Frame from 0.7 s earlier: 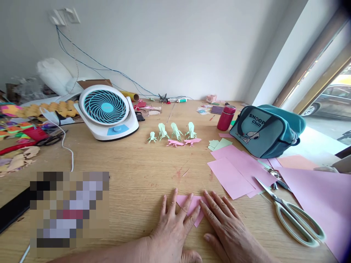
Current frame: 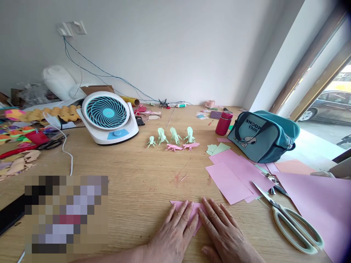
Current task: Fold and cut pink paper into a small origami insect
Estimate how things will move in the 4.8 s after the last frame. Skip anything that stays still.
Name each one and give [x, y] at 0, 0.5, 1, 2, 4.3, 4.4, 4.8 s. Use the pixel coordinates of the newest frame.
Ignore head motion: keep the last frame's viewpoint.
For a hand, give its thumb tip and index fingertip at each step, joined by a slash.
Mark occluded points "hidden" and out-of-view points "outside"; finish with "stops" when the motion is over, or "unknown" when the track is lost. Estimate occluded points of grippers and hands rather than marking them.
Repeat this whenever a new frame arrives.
small folded pink paper: [190, 211] [189, 212] [192, 216] [199, 228] [199, 231] stops
left hand: [194, 258]/[199, 214] [188, 258]/[201, 221] outside/[204, 225] outside/[201, 232] [187, 223]/[194, 222] stops
right hand: [203, 244]/[199, 210] [204, 251]/[197, 213] [216, 213]/[214, 211] [212, 213]/[223, 226] [209, 226]/[203, 224] [210, 227]/[202, 223] [209, 234]/[199, 228]

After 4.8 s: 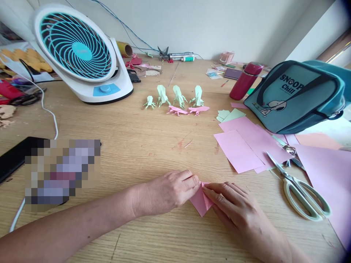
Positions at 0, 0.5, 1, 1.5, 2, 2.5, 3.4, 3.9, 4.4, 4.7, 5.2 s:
left hand: [189, 190]/[199, 189] [190, 190]/[199, 187] [190, 189]/[203, 187] [191, 190]/[204, 186] [190, 189]/[201, 187] [190, 189]/[201, 187] [192, 191]/[206, 186] [192, 193]/[205, 188] [197, 200]/[195, 192] [197, 203]/[201, 188] [197, 221]/[210, 197]
right hand: [214, 202]/[203, 195] [215, 203]/[201, 200] [220, 208]/[202, 197] [220, 209]/[203, 200] [217, 208]/[202, 197] [218, 208]/[203, 196] [218, 207]/[203, 202] [221, 209]/[202, 199] [222, 214]/[202, 198] [220, 227]/[205, 199] [220, 239]/[208, 202]

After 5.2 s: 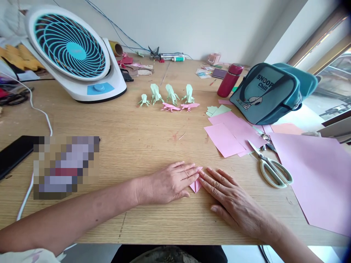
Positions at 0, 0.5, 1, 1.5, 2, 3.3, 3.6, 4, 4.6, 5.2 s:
small folded pink paper: [196, 180] [195, 178] [195, 178] [195, 180] [186, 179] [183, 189] [184, 188] [185, 188] [186, 187] [189, 188]
left hand: [191, 196]/[201, 177] [185, 217]/[203, 188] [185, 219]/[203, 187] [187, 189]/[194, 184] [184, 175]/[182, 168] [182, 175]/[179, 182] [178, 178]/[180, 183] [184, 188]/[185, 190] [181, 193]/[186, 192] [183, 197]/[188, 196]
right hand: [210, 207]/[200, 179] [222, 206]/[211, 184] [212, 196]/[201, 177] [207, 183]/[196, 173] [197, 187]/[186, 181] [194, 191]/[181, 190] [194, 192]/[182, 187] [195, 193]/[182, 188] [196, 193]/[183, 184] [202, 195]/[188, 186]

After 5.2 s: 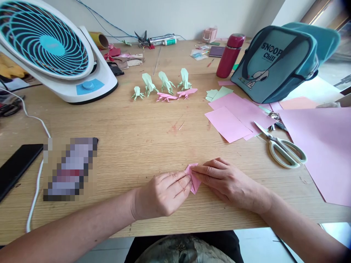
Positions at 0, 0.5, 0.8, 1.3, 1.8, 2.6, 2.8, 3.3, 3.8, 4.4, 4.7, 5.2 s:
left hand: [188, 189]/[193, 186] [188, 189]/[194, 187] [185, 191]/[193, 188] [184, 194]/[192, 190] [183, 192]/[192, 189] [181, 178]/[192, 170] [181, 177]/[192, 169] [185, 189]/[191, 170] [177, 209]/[189, 175] [184, 194]/[194, 169] [191, 217]/[199, 174] [190, 229]/[203, 186]
right hand: [208, 183]/[192, 176] [209, 187]/[193, 180] [210, 190]/[196, 187] [210, 196]/[195, 191] [209, 200]/[195, 195] [208, 198]/[197, 198] [208, 198]/[197, 198] [208, 200]/[195, 196] [209, 200]/[194, 195] [209, 200]/[193, 195] [215, 193]/[199, 191] [215, 179]/[202, 179]

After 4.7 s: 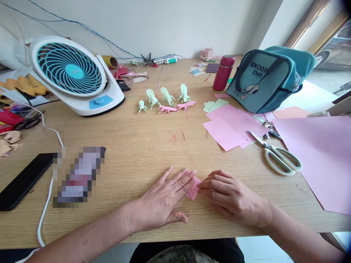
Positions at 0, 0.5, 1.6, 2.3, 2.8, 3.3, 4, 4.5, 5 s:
small folded pink paper: [192, 188] [191, 185] [196, 187] [186, 175] [190, 173] [187, 169] [181, 165] [191, 172] [194, 175]
left hand: [190, 224]/[197, 180] [189, 235]/[202, 193] [194, 179]/[191, 181] [191, 165]/[181, 171] [193, 159]/[182, 170] [187, 153]/[178, 166] [181, 151]/[174, 163] [192, 159]/[181, 173] [195, 163]/[181, 175]
right hand: [212, 199]/[197, 197] [212, 185]/[200, 185] [207, 177]/[200, 178] [185, 173]/[193, 179] [183, 178]/[192, 181] [187, 179]/[195, 184] [190, 186]/[194, 185] [186, 180]/[196, 184] [185, 177]/[196, 181]

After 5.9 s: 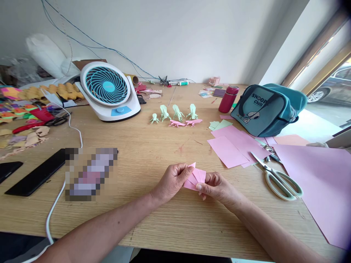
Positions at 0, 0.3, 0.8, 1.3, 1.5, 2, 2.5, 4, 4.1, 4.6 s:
small folded pink paper: [195, 178] [193, 178] [190, 182] [190, 191] [191, 187] [192, 192] [195, 181] [193, 178] [193, 177] [191, 175]
left hand: [195, 167]/[189, 181] [194, 166]/[189, 180] [194, 166]/[182, 178] [197, 175]/[183, 184] [197, 175]/[188, 182] [199, 181]/[187, 187] [198, 185]/[190, 185] [197, 181]/[195, 177] [196, 181]/[194, 176] [195, 185]/[194, 176]
right hand: [195, 188]/[199, 196] [197, 191]/[201, 200] [192, 199]/[202, 200] [194, 184]/[199, 194] [195, 180]/[200, 192] [194, 178]/[197, 185] [201, 171]/[205, 181] [201, 184]/[196, 184] [201, 185]/[196, 184] [198, 181]/[201, 183]

